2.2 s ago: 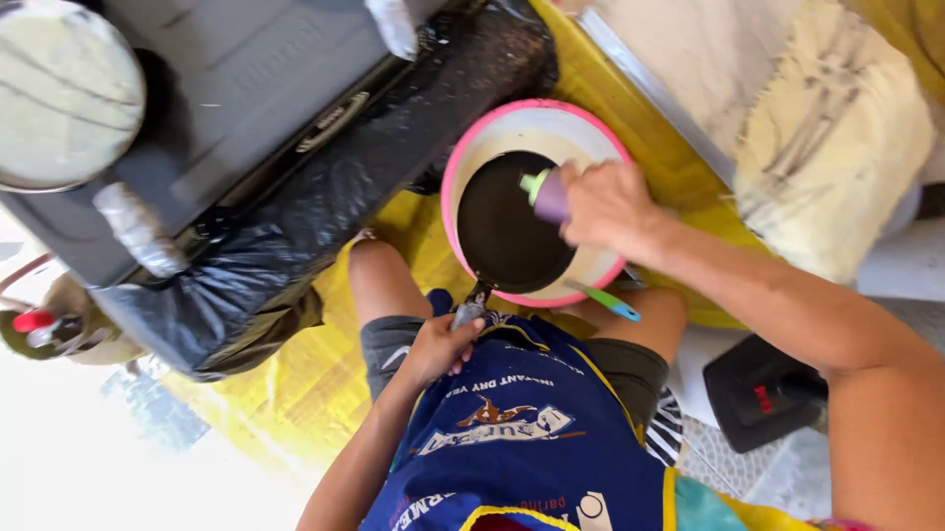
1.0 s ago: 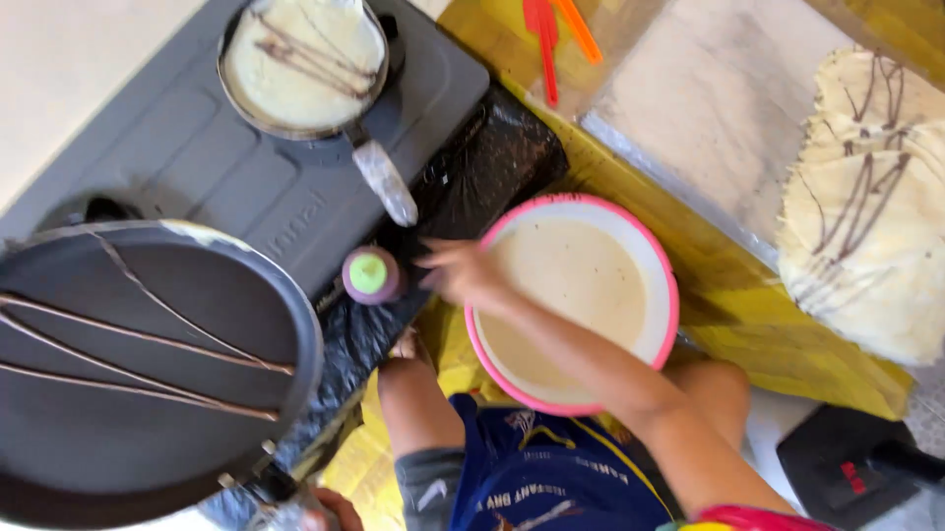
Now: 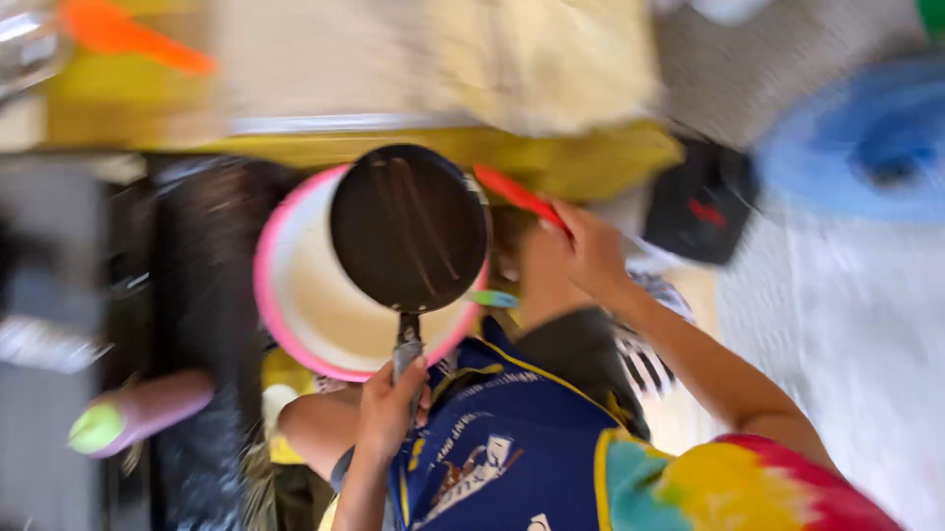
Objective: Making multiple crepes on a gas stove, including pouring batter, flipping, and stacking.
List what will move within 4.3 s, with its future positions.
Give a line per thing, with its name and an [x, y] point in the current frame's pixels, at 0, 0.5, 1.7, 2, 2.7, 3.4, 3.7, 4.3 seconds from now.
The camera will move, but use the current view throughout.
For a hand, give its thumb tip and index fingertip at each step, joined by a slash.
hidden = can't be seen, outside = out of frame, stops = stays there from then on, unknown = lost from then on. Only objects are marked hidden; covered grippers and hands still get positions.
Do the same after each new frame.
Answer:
black crepe pan with wrapped handle: [411, 229] [654, 307] [643, 289] [405, 243] [283, 353] [324, 304] [326, 298] [301, 310]
red spatula: [520, 196] [697, 336] [715, 315] [536, 179] [190, 114] stops
ladle with green handle: [480, 299] [480, 299] [480, 299] [480, 299] [480, 299] [446, 246] [411, 282] [338, 277]
left hand: [423, 359]/[421, 385] [595, 381]/[573, 401] [574, 378]/[565, 401] [412, 426]/[431, 434] [353, 455]/[362, 488] [347, 412]/[341, 436] [350, 387]/[363, 403] [335, 406]/[369, 413]
right hand: [549, 225]/[544, 196] [707, 360]/[703, 367] [713, 348]/[710, 357] [557, 230]/[553, 201] [366, 252]/[356, 227] [517, 235]/[512, 222] [509, 267]/[483, 247] [465, 259]/[425, 250]

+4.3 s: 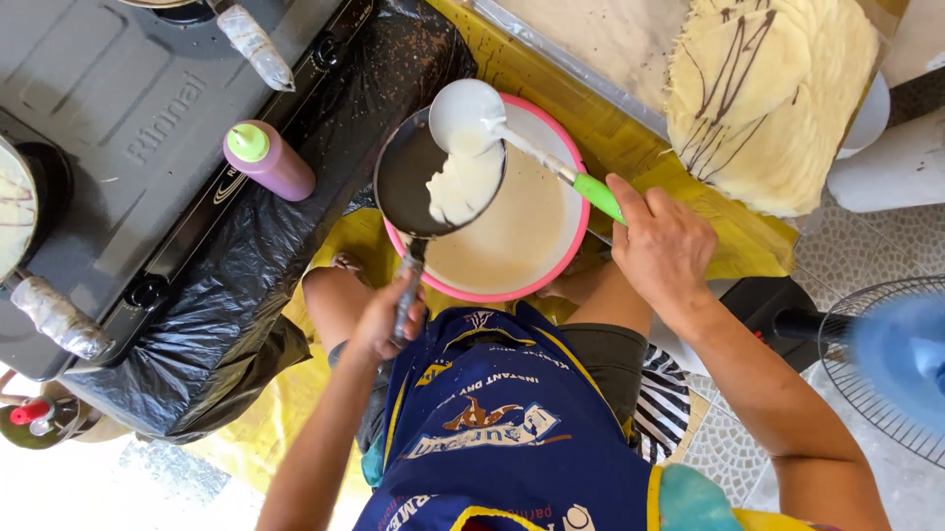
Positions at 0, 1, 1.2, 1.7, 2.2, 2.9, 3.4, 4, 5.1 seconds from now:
black crepe pan with wrapped handle: [439, 174] [512, 192] [508, 187] [478, 197] [477, 208] [434, 152] outside outside outside
black crepe pan with wrapped handle: [162, 4] [162, 4] [162, 4] [162, 4] [162, 4] outside outside [777, 31] [377, 25]
ladle with green handle: [539, 155] [562, 171] [584, 174] [567, 250] [545, 271] [556, 283] stops
crepe with chocolate stripes: outside outside outside outside outside outside outside hidden [752, 40]
left hand: [408, 268]/[424, 295] [459, 283]/[456, 303] [461, 289]/[459, 309] [416, 286]/[384, 303] [415, 298]/[395, 301] [438, 255]/[438, 283] [244, 4]/[281, 31] [215, 5]/[263, 35] [498, 235]/[464, 179]
right hand: [630, 217]/[613, 185] [616, 243]/[617, 203] [648, 250]/[648, 212] [612, 287]/[605, 261] [572, 296]/[561, 274] outside/[228, 42] [542, 31]/[502, 26] [736, 200]/[770, 166] [499, 207]/[480, 208]

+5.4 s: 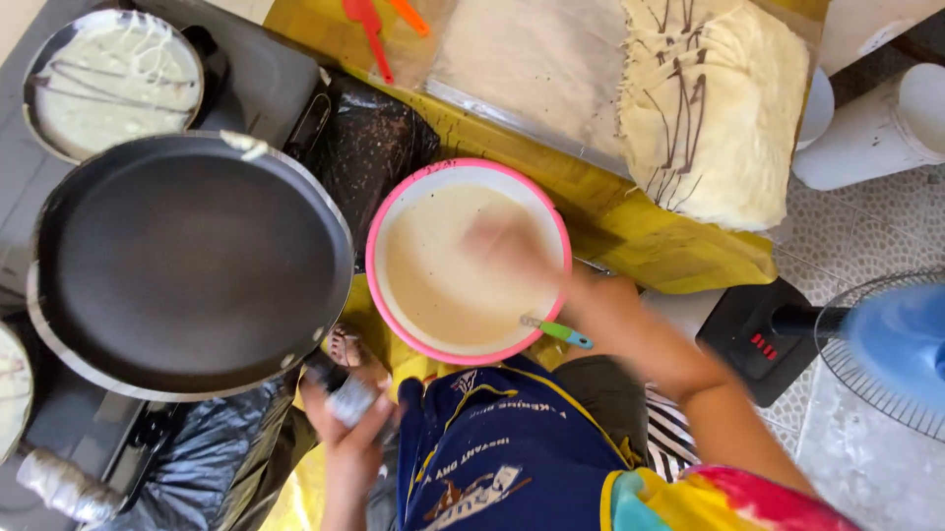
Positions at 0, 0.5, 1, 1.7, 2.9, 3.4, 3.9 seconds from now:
black crepe pan with wrapped handle: [192, 265] [270, 241] [108, 341] [382, 334] [89, 444] [396, 301] [442, 281]
purple squeeze bottle with green cap: hidden hidden hidden [440, 335] [250, 283] stops
ladle with green handle: [555, 330] [555, 330] [555, 330] [555, 330] hidden [543, 316] [571, 268]
left hand: [392, 394]/[376, 398] [399, 405]/[389, 404] [325, 467]/[317, 455] [411, 428]/[419, 443] outside [406, 413]/[399, 448] [409, 358]/[380, 383]
right hand: [478, 253]/[474, 243] [682, 80]/[690, 82] [410, 245]/[403, 181] [475, 350]/[440, 297] [263, 315]/[262, 250] [556, 303]/[574, 301] [633, 286]/[632, 267]

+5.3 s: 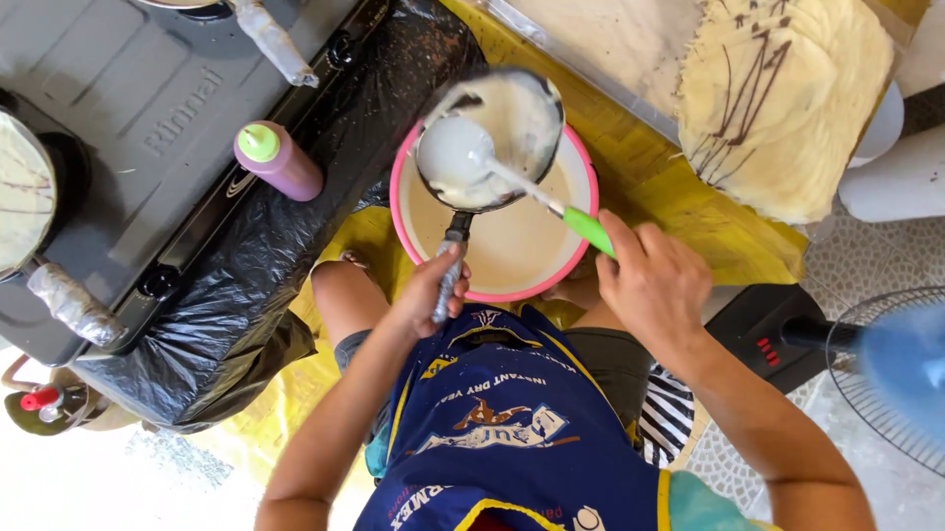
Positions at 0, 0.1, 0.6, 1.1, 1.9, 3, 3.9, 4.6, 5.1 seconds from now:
black crepe pan with wrapped handle: [490, 140] [502, 165] [518, 193] [533, 174] [499, 182] [490, 187] [142, 86] [25, 219] hidden
black crepe pan with wrapped handle: [22, 192] [22, 192] [22, 192] [22, 192] [22, 192] [22, 192] outside [625, 134] [754, 93]
ladle with green handle: [529, 186] [546, 178] [588, 173] [572, 167] [611, 158] [553, 279] hidden [566, 286] [566, 286]
crepe with chocolate stripes: [22, 192] [22, 192] [22, 192] [22, 192] [22, 192] [22, 192] outside [650, 127] [711, 103]
left hand: [454, 245]/[468, 272] [456, 242]/[464, 272] [470, 283]/[465, 304] [492, 297]/[495, 314] [451, 286]/[445, 307] [417, 278]/[406, 284] [174, 240]/[205, 246] [151, 328]/[139, 297] [252, 311]/[300, 327]
right hand: [622, 249]/[607, 222] [621, 243]/[614, 211] [635, 246]/[645, 213] [649, 244]/[643, 210] [662, 241]/[677, 211] [553, 293]/[552, 271] [11, 217]/outside [659, 275]/[637, 248] [804, 216]/[818, 177]

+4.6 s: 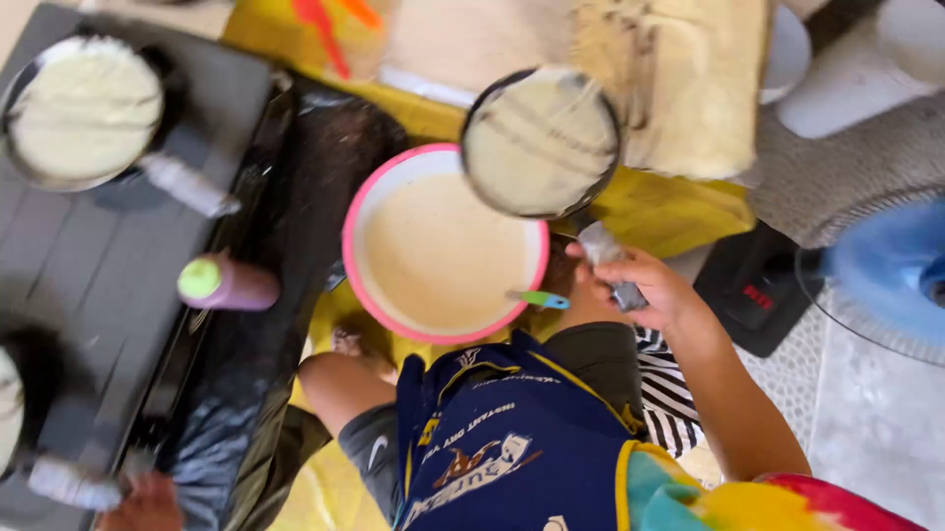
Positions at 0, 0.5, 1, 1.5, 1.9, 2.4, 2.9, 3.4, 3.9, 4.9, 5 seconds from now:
black crepe pan with wrapped handle: [540, 143] [648, 66] [600, 37] [484, 26] outside outside outside outside outside [466, 244] [467, 240]
purple squeeze bottle with green cap: [229, 283] [229, 283] [229, 283] [229, 283] [229, 283] [229, 283] [229, 283] [229, 283] [229, 283] [477, 255] [496, 257]
crepe with chocolate stripes: [540, 143] [577, 112] [628, 69] [628, 69] [588, 49] [584, 79] [628, 78] stops
left hand: [156, 470]/[136, 445] [247, 421]/[297, 421] [403, 338]/[413, 359] [510, 202]/[483, 197] [522, 83]/[510, 81] [563, 50]/[558, 21] [602, 49]/[602, 13] [601, 44]/[586, 42] [242, 433]/[246, 432] [461, 349]/[463, 367] [465, 346]/[466, 365]
right hand: [599, 270]/[575, 249] [723, 166]/[718, 130] [689, 89]/[689, 37] [543, 102]/[556, 117] [582, 65]/[591, 76] [594, 55]/[599, 49] [661, 52]/[665, 26] [715, 31]/[714, 22] [378, 273]/[349, 233] [512, 272]/[486, 231] [532, 284]/[511, 242]

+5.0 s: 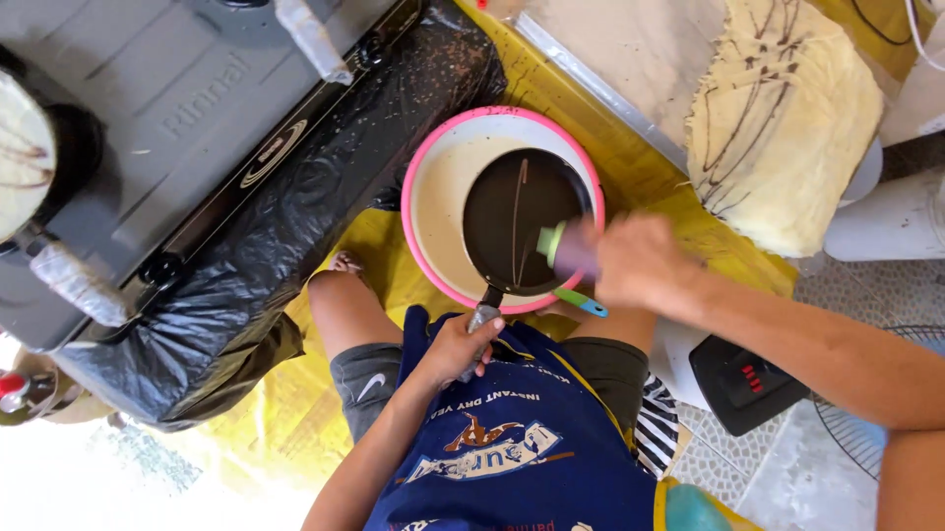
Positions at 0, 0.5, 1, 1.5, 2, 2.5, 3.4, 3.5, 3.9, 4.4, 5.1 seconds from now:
black crepe pan with wrapped handle: [527, 221] [342, 177] [222, 232] [452, 202] [476, 184] [461, 166] [522, 196] [521, 204] [529, 198] [533, 183] [509, 201]
purple squeeze bottle with green cap: [576, 248] [517, 145] [402, 156] [296, 166] stops
ladle with green handle: [577, 299] [577, 299] [574, 280] [571, 261] [608, 231] [585, 180] [571, 198] [578, 194] [618, 190] [611, 193] [573, 270]
left hand: [502, 321]/[492, 339] [391, 331]/[389, 347] [328, 378]/[321, 380] [441, 307]/[415, 321] [448, 271]/[420, 279] [442, 245]/[439, 272] [485, 252]/[481, 282] [489, 261]/[478, 288] [492, 296]/[482, 309] [495, 295]/[486, 307] [432, 288]/[408, 291]
right hand: [604, 288]/[595, 239] [503, 189]/[520, 130] [350, 220]/[365, 165] [593, 266]/[592, 272] [669, 268]/[672, 246] [653, 248]/[651, 217] [628, 262]/[631, 231] [629, 261]/[635, 230] [658, 265]/[667, 234] [667, 271]/[676, 241] [606, 300]/[605, 286]

